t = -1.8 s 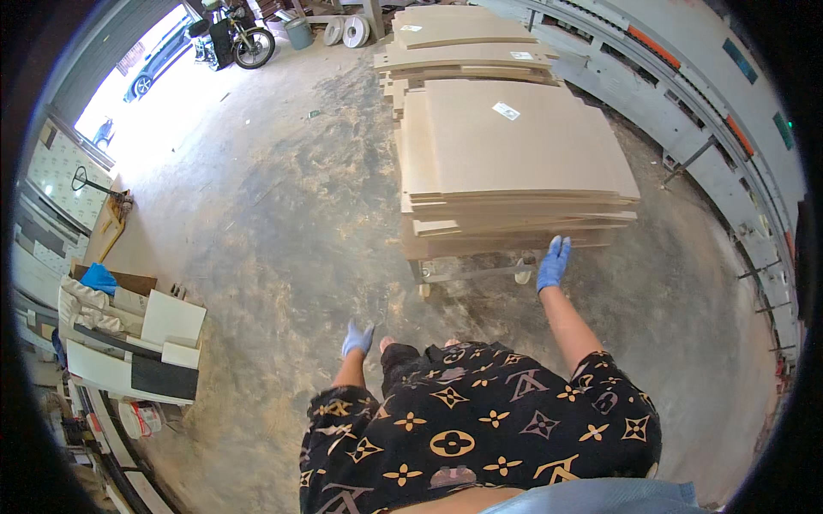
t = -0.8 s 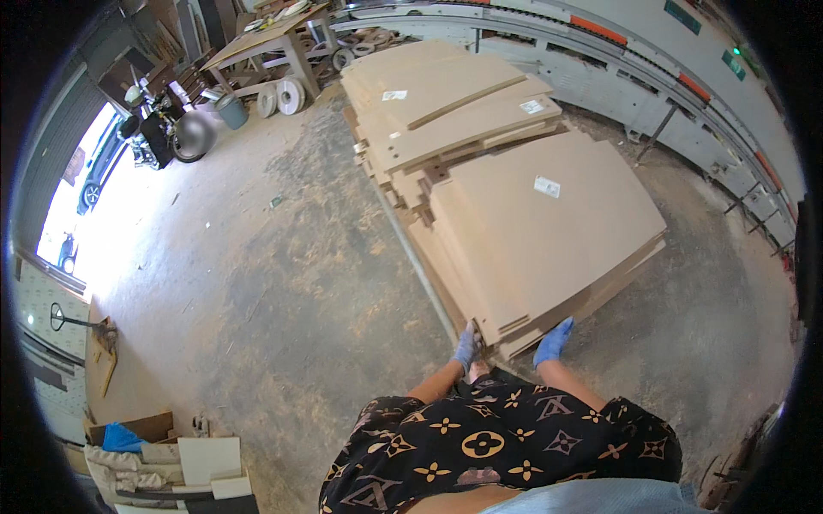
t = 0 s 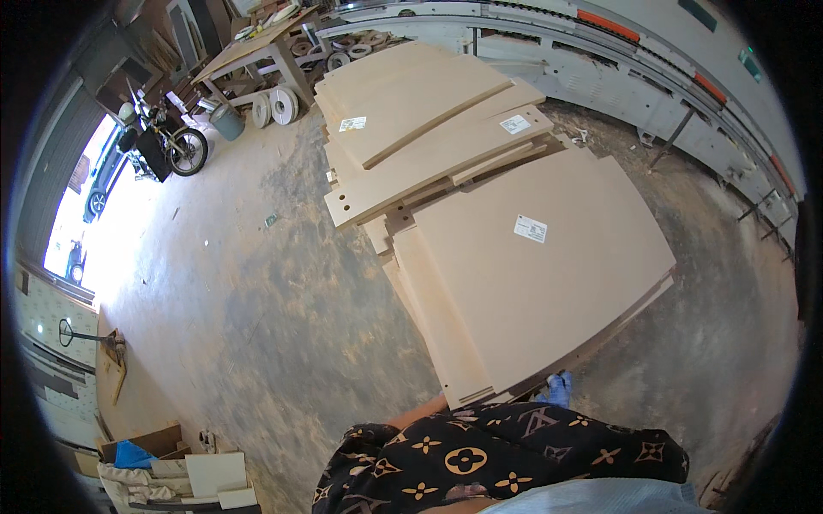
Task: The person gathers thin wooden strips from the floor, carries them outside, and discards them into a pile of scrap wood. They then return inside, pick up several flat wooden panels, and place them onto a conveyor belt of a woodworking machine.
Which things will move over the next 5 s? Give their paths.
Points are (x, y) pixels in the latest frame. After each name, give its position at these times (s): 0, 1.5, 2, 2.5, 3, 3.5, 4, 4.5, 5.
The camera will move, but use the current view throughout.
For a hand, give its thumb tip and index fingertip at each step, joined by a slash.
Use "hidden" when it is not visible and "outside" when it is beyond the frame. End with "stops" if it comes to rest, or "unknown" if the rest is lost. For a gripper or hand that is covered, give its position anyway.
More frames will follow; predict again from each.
wheeled cart stacked with wooden panels: (476, 218) (461, 156) stops
left hand: (450, 363)/(466, 365) (301, 272)/(305, 277) (271, 249)/(273, 254) (245, 182)/(245, 187) (272, 128)/(272, 135) (278, 106)/(278, 108) (286, 35)/(285, 31) (293, 35)/(291, 30) (296, 32)/(292, 30)
right hand: (551, 375)/(558, 371) (395, 278)/(396, 285) (308, 175)/(308, 177) (269, 131)/(271, 132) (292, 49)/(292, 48) outside outside outside outside

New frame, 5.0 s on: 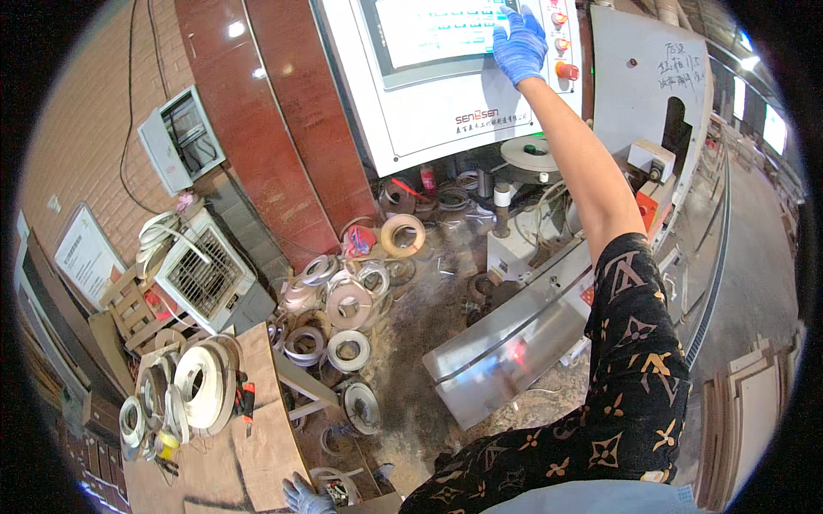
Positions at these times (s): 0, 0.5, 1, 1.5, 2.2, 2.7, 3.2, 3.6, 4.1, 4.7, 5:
left hand: (331, 482)/(301, 475) (328, 487)/(301, 477) (327, 492)/(297, 477) (326, 492)/(296, 476) (325, 490)/(295, 475) (319, 487)/(291, 472) (319, 486)/(291, 472) (317, 483)/(289, 471) (317, 482)/(289, 469) (313, 478)/(288, 468) (311, 478)/(286, 467)
right hand: (501, 28)/(516, 11) (494, 26)/(504, 6) (459, 36)/(467, 13) (480, 28)/(487, 7) (492, 32)/(504, 12) (479, 41)/(482, 19) (459, 46)/(470, 25) (437, 50)/(451, 29) (437, 68)/(441, 46) (372, 161)/(375, 161) (378, 168)/(376, 164)

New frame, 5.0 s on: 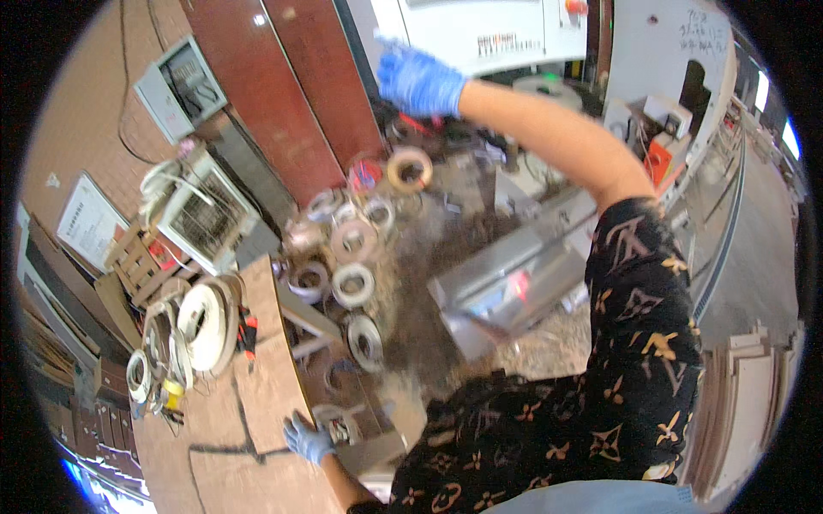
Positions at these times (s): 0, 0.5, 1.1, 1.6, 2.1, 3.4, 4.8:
long roller support rail: (724, 244) (724, 244) (691, 299) (689, 294) (669, 303) (666, 330) (700, 248)
left hand: (319, 423)/(294, 413) (316, 424)/(297, 408) (360, 394)/(340, 375) (430, 306)/(418, 292) (476, 237)/(468, 224) (477, 230)/(471, 233) (651, 385)/(662, 369)
right hand: (397, 94)/(395, 90) (561, 225)/(559, 205) (624, 409)/(631, 405) (629, 403)/(613, 400) (608, 396)/(595, 395) (603, 409)/(590, 412) (622, 506)/(621, 502)

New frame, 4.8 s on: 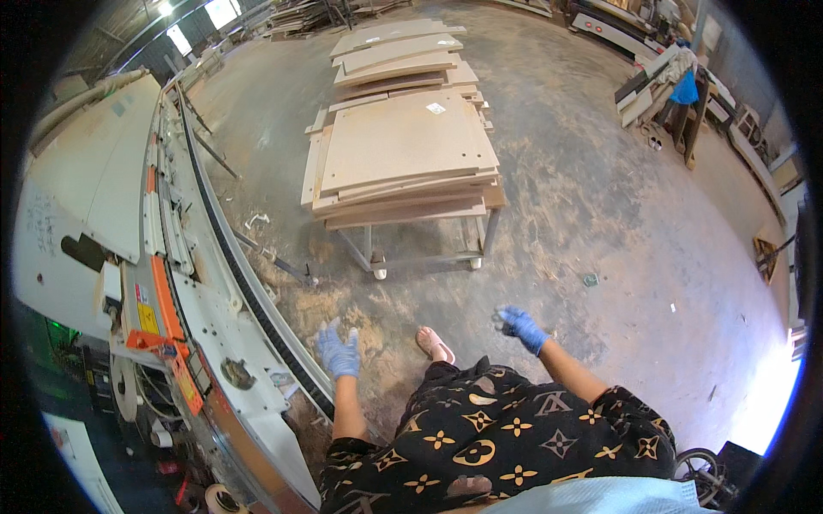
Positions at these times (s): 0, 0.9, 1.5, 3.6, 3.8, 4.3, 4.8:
rectangular wooden panel with label: (396, 53) (396, 53) (396, 53) (259, 345) (261, 338) (244, 346) (240, 327)
wide wooden panel with label: (396, 71) (396, 71) (394, 84) (378, 147) stops
left hand: (354, 332)/(335, 320) (346, 286)/(333, 283) (348, 282)/(338, 284) (249, 370)/(252, 371) (248, 366)/(251, 366) (229, 384)/(234, 376) (223, 369)/(228, 362)
right hand: (500, 313)/(495, 311) (454, 73)/(457, 83) (433, 97)/(431, 102) (314, 259)/(313, 268) (323, 250)/(322, 259) (334, 244)/(334, 251) (339, 237)/(336, 244)

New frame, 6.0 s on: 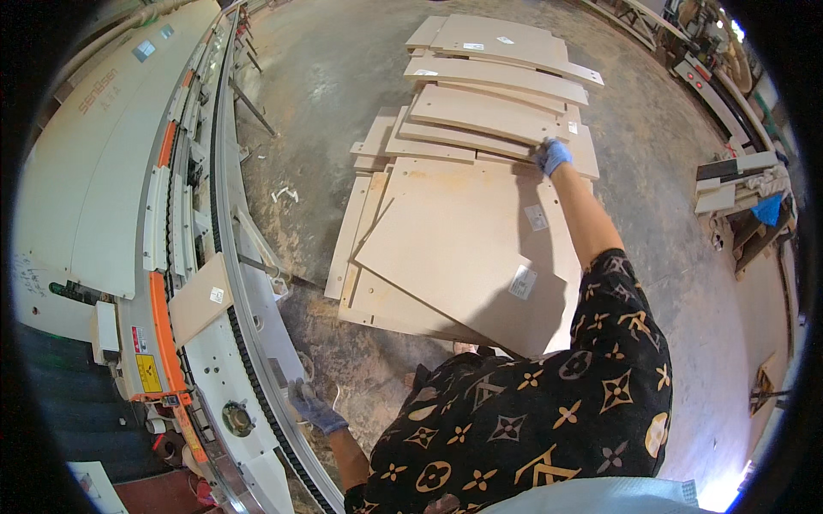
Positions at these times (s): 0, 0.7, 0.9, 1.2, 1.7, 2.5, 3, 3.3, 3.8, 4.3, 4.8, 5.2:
long narrow wooden panel: (495, 80) (497, 159) (490, 158) (470, 170) (292, 391) (256, 386) (247, 352) (232, 334) (179, 253) stops
small wooden panel with label: (486, 112) (486, 196) (486, 196) (486, 196) (486, 196) (486, 196) (486, 196) (486, 196) (497, 177) (496, 198) (346, 307) (254, 414)
large wooden panel with corner holes: (465, 139) (449, 231) stops
left hand: (304, 385)/(294, 381) (344, 346)/(334, 336) (400, 343)/(393, 329) (406, 321)/(390, 302) (283, 387)/(281, 378) (229, 402)/(232, 397) (213, 371)/(217, 361) (210, 361)/(212, 352) (295, 348)/(292, 343) (365, 338)/(360, 331) (325, 341)/(339, 314) (250, 420)/(253, 414)
right hand: (541, 138)/(539, 143) (533, 186)/(546, 153) (533, 207)/(537, 162) (533, 224)/(527, 180) (358, 383)/(319, 357) (348, 391)/(336, 365) (377, 379)/(371, 353) (478, 346)/(483, 322) (562, 211)/(571, 195) (561, 231)/(560, 228) (439, 306)/(429, 297) (298, 384)/(291, 373)

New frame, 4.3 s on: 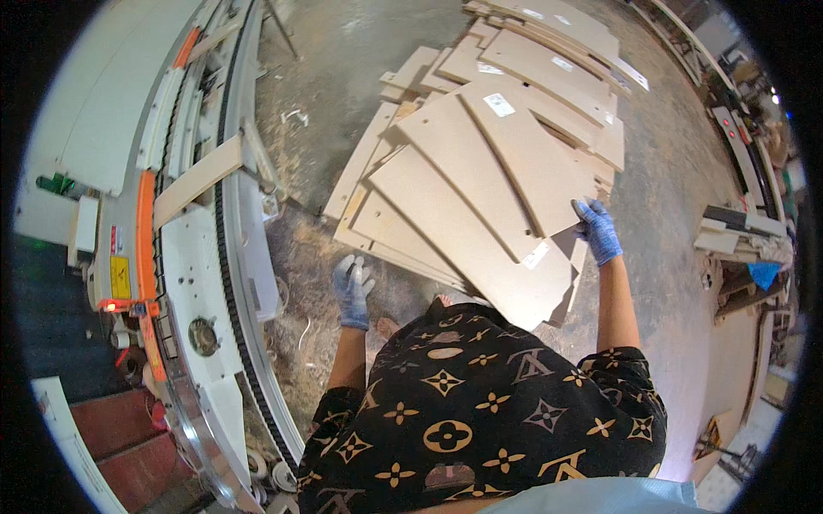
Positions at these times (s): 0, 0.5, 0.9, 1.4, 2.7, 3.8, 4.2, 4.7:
small wooden panel with label: (527, 154) (350, 224) (222, 332) (190, 326) (173, 155) stops
large wooden panel with corner holes: (473, 173) (473, 173) (473, 173) (473, 173) (488, 159) (476, 182) (376, 157) (287, 323)
left hand: (357, 267)/(352, 258) (317, 259)/(337, 234) (216, 339)/(220, 334) (187, 330)/(195, 319) (204, 297)/(202, 292) (320, 242)/(317, 228) (339, 220)/(339, 186) (264, 370)/(253, 391)
right hand: (581, 208)/(579, 205) (452, 243)/(440, 233) (275, 305)/(270, 292) (215, 324)/(218, 308) (519, 151)/(539, 138) (556, 203)/(548, 198) (469, 188)/(463, 162) (308, 251)/(291, 238)

